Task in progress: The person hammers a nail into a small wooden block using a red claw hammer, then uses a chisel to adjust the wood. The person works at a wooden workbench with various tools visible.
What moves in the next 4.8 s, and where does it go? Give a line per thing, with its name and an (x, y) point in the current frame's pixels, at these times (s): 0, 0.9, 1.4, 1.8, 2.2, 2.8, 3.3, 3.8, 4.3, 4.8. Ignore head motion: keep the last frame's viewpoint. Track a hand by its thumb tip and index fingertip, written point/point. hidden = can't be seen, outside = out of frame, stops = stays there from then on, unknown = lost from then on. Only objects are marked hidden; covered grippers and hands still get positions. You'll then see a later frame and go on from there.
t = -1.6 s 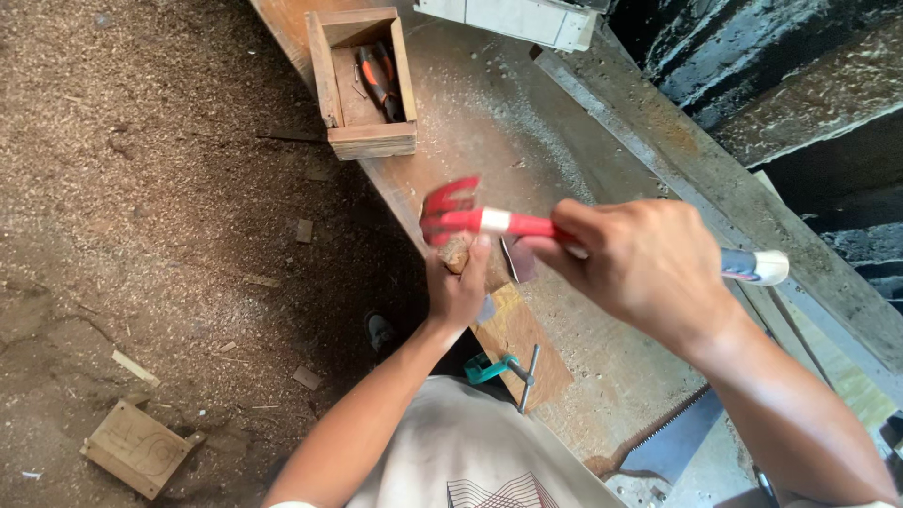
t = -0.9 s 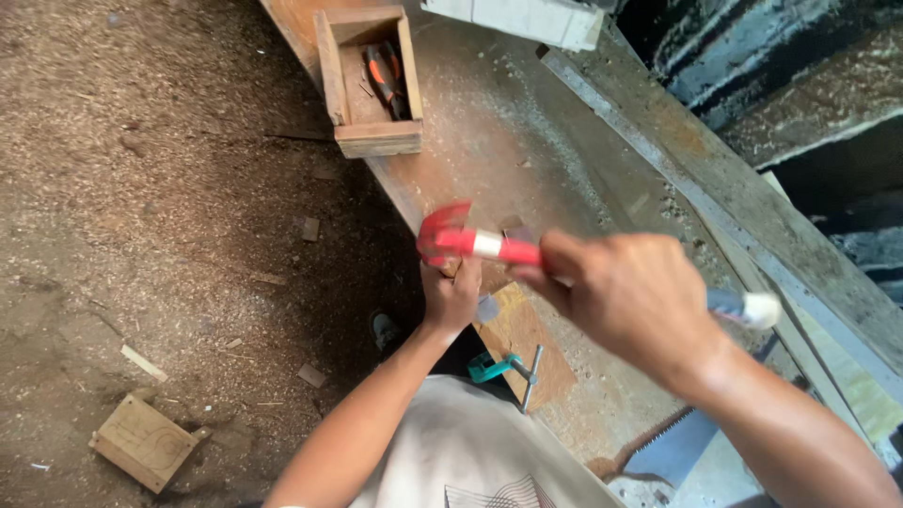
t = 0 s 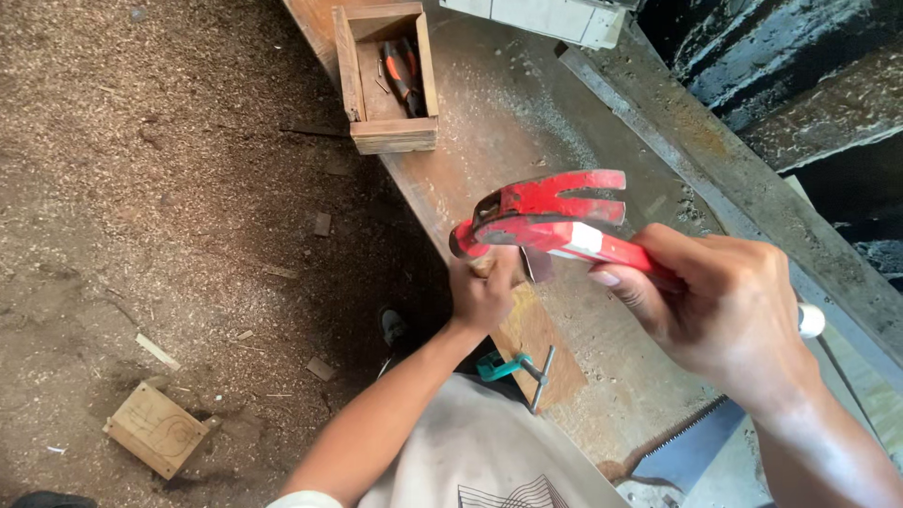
red claw hammer: (628, 255) (628, 247) (581, 260) (628, 265) (609, 279) (646, 281) stops
wooden-handled chisel: (487, 277) (480, 277) (478, 282) (476, 285) (488, 280) (523, 270) (503, 280) (503, 280) (495, 269) (510, 266)
left hand: (509, 248)/(515, 246) (499, 247)/(494, 274) (498, 249)/(509, 240) (499, 255)/(508, 255) (511, 248)/(495, 275) (553, 240)/(552, 258) (528, 243)/(514, 276) (525, 246)/(510, 279) (515, 229)/(501, 262) (531, 231)/(522, 262)
right hand: (598, 280)/(644, 278) (577, 269)/(609, 246) (555, 278)/(614, 281) (601, 281)/(649, 289) (599, 288)/(616, 302) (629, 287)/(648, 303) (631, 288)/(645, 304) stops

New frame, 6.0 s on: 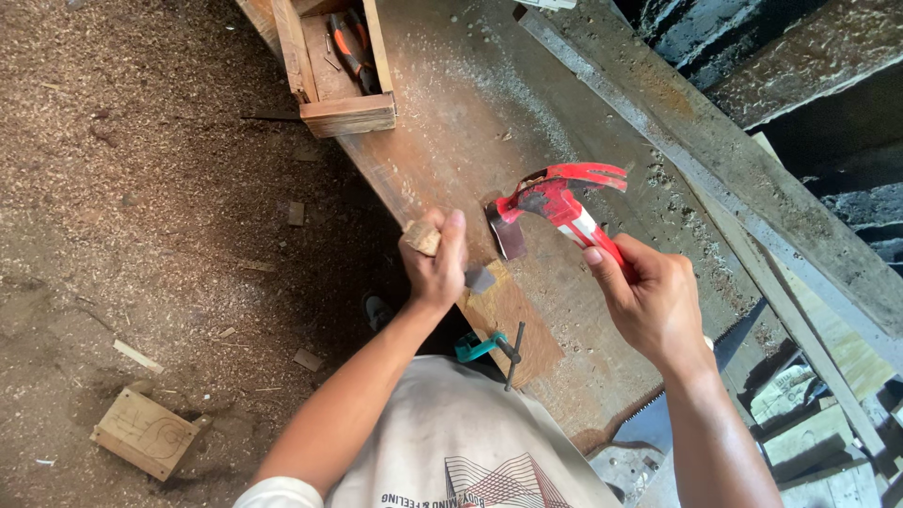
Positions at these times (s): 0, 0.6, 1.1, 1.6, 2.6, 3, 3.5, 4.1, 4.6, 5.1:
red claw hammer: (605, 247) (624, 215) (602, 209) (608, 218) (605, 245) (636, 246) (656, 244) (673, 254) (657, 265) (645, 264)
wooden-handled chisel: (446, 255) (465, 254) (466, 249) (470, 260) (476, 262) (493, 253) (493, 265) (516, 255) stops
left hand: (457, 219)/(452, 251) (486, 219)/(474, 252) (485, 210)/(487, 237) (497, 220)/(497, 248) (502, 227)/(509, 236) (521, 220)/(510, 248) (522, 234)/(501, 266) (544, 225)/(546, 238) (538, 229)/(542, 236) (542, 229)/(549, 228)
right hand: (589, 253)/(601, 266) (606, 221)/(617, 241) (559, 223)/(604, 230) (562, 247)/(615, 247) (592, 253)/(613, 268) (620, 250)/(632, 265) (635, 252)/(653, 268) (651, 261)/(673, 277) (641, 285)/(676, 291) (643, 285)/(689, 285)

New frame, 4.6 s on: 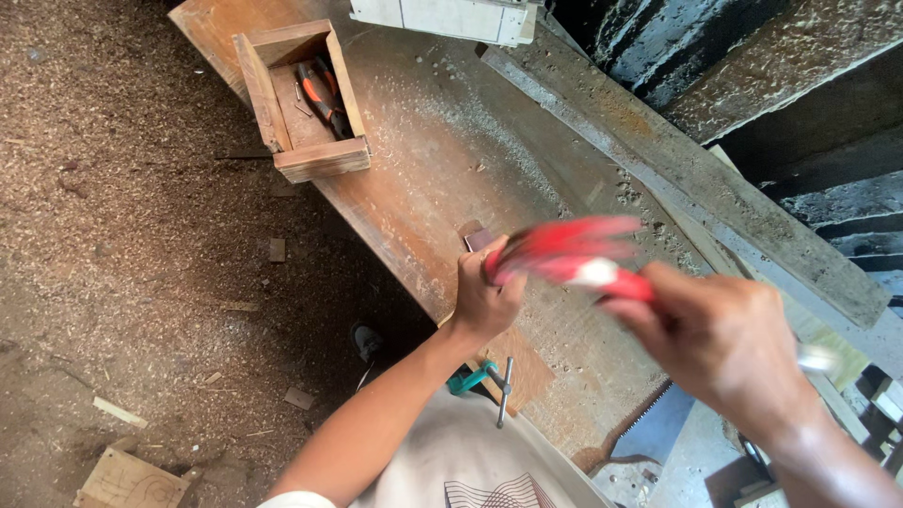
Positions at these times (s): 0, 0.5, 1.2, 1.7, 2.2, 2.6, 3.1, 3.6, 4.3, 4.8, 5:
red claw hammer: (632, 286) (620, 287) (642, 288) (620, 289) (605, 281) (592, 280) (503, 309) (504, 301) (570, 280) (594, 285) (591, 289)
wooden-handled chisel: (491, 285) (494, 282) (474, 277) (443, 290) (424, 299) (411, 309) (421, 313) (427, 316) (423, 286) (446, 294) (443, 314)
left hand: (519, 255)/(523, 261) (522, 255)/(528, 254) (499, 240)/(492, 275) (457, 250)/(449, 283) (435, 259)/(425, 295) (426, 272)/(416, 307) (446, 278)/(458, 287) (454, 287)/(468, 279) (439, 248)/(435, 279) (467, 267)/(461, 288) (468, 289)/(461, 313)
right hand: (619, 307)/(652, 310) (621, 308)/(664, 304) (627, 303)/(646, 311) (607, 299)/(629, 310) (592, 296)/(614, 304) (578, 294)/(602, 300) (500, 327)/(538, 317) (487, 326)/(539, 313) (555, 300)/(586, 305) (573, 301)/(609, 311) (572, 306)/(605, 312)

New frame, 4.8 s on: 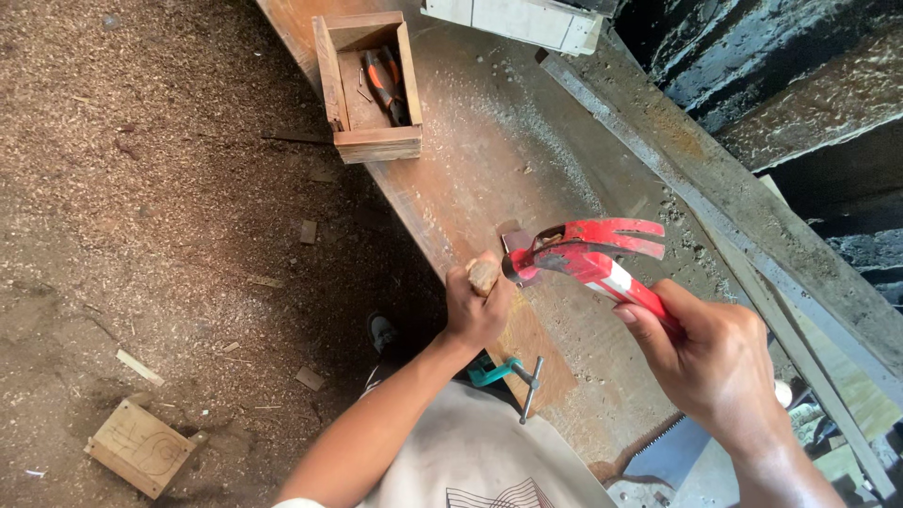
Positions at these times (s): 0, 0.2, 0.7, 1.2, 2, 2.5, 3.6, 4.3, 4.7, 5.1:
wooden-handled chisel: (484, 289) (478, 309) (491, 317) (487, 307) (500, 300) (488, 305) (490, 292) (488, 293) (495, 284) (486, 287)
left hand: (508, 265)/(500, 286) (507, 287)/(496, 310) (529, 307)/(494, 325) (524, 292)/(497, 315) (530, 293)/(522, 304) (523, 290)/(502, 306) (522, 277)/(513, 299) (516, 273)/(502, 299) (529, 264)/(530, 286) (511, 262)/(498, 294)
right hand: (620, 310)/(655, 324) (618, 315)/(650, 325) (620, 321)/(649, 326) (627, 320)/(655, 325) (634, 321)/(661, 328) (631, 323)/(659, 330) stops

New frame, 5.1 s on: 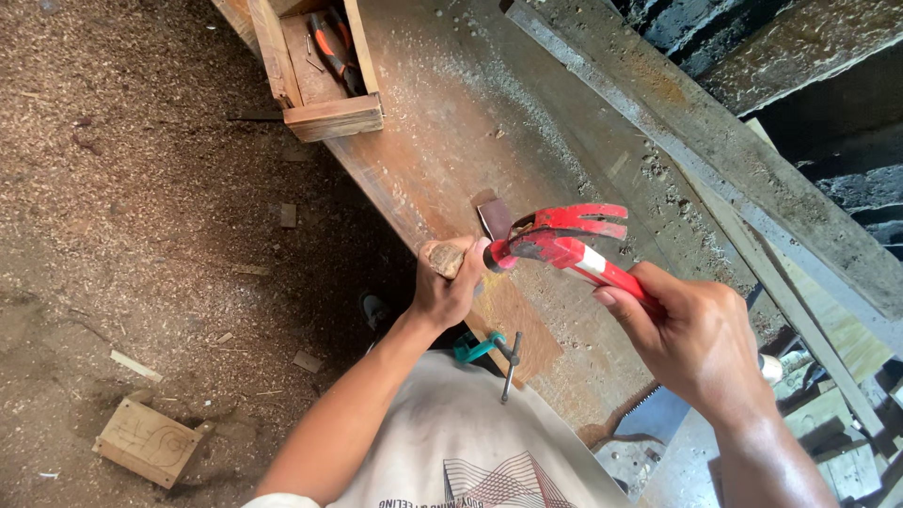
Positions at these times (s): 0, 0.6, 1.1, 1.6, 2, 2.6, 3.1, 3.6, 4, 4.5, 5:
red claw hammer: (621, 279) (617, 276) (617, 275) (640, 306) (595, 302) (626, 286) (612, 284) (629, 299) (545, 311) (596, 267) (590, 268)
wooden-handled chisel: (457, 271) (472, 257) (466, 272) (469, 290) (467, 293) (460, 299) (439, 295) (426, 296) (435, 307) (418, 263) (436, 210)
left hand: (481, 242)/(470, 277) (508, 235)/(501, 257) (500, 257)/(495, 276) (503, 278)/(500, 284) (496, 282)/(499, 287) (488, 279)/(464, 307) (473, 267)/(451, 298) (466, 278)/(474, 282) (471, 291)/(478, 284) (416, 221)/(406, 255) (368, 196)/(395, 197)
right hand: (600, 296)/(634, 303) (595, 293)/(628, 299) (601, 294)/(635, 300) (592, 332)/(638, 329) (579, 326)/(625, 321) (607, 301)/(632, 307) (592, 303)/(625, 305) (576, 320)/(599, 297) (533, 331)/(585, 323) (585, 277)/(600, 292) (585, 276)/(596, 265)

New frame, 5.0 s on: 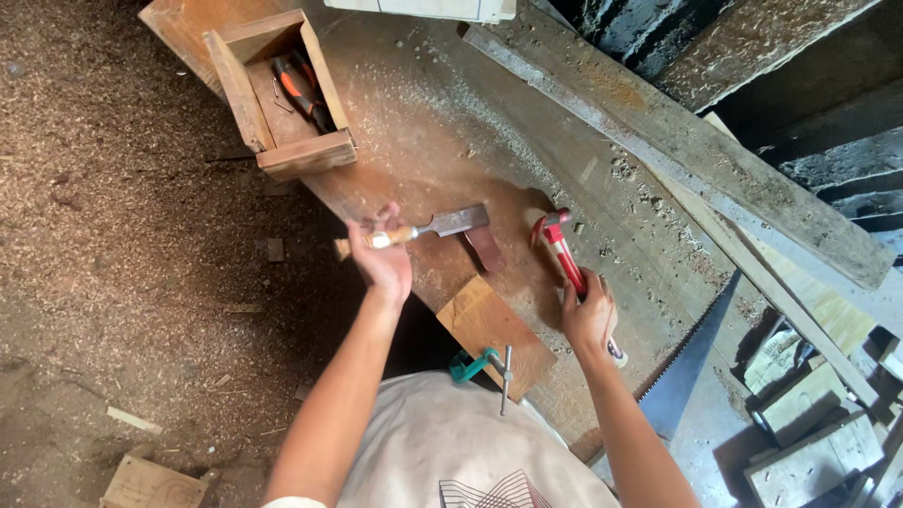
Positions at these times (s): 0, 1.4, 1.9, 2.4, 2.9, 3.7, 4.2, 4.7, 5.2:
wooden-handled chisel: (415, 231) (451, 221) stops
dark red folded sandpaper: (484, 248) (483, 290) (475, 294) (463, 306) (480, 291) (482, 303) (467, 305) (472, 291) (450, 312)
left hand: (347, 224)/(374, 222) (471, 304)/(469, 274) (468, 306)/(468, 299) (459, 319)/(458, 312) (481, 297)/(478, 292) (477, 325)/(476, 308) (461, 327)/(462, 315) (470, 307)/(468, 303) (446, 326)/(448, 316)
right hand: (568, 281)/(578, 270) (508, 292)/(497, 279) (498, 295)/(489, 284) (484, 308)/(470, 298) (503, 289)/(495, 276) (505, 278)/(498, 280) (486, 280)/(489, 278) (487, 262)/(501, 272) (463, 287)/(474, 289)

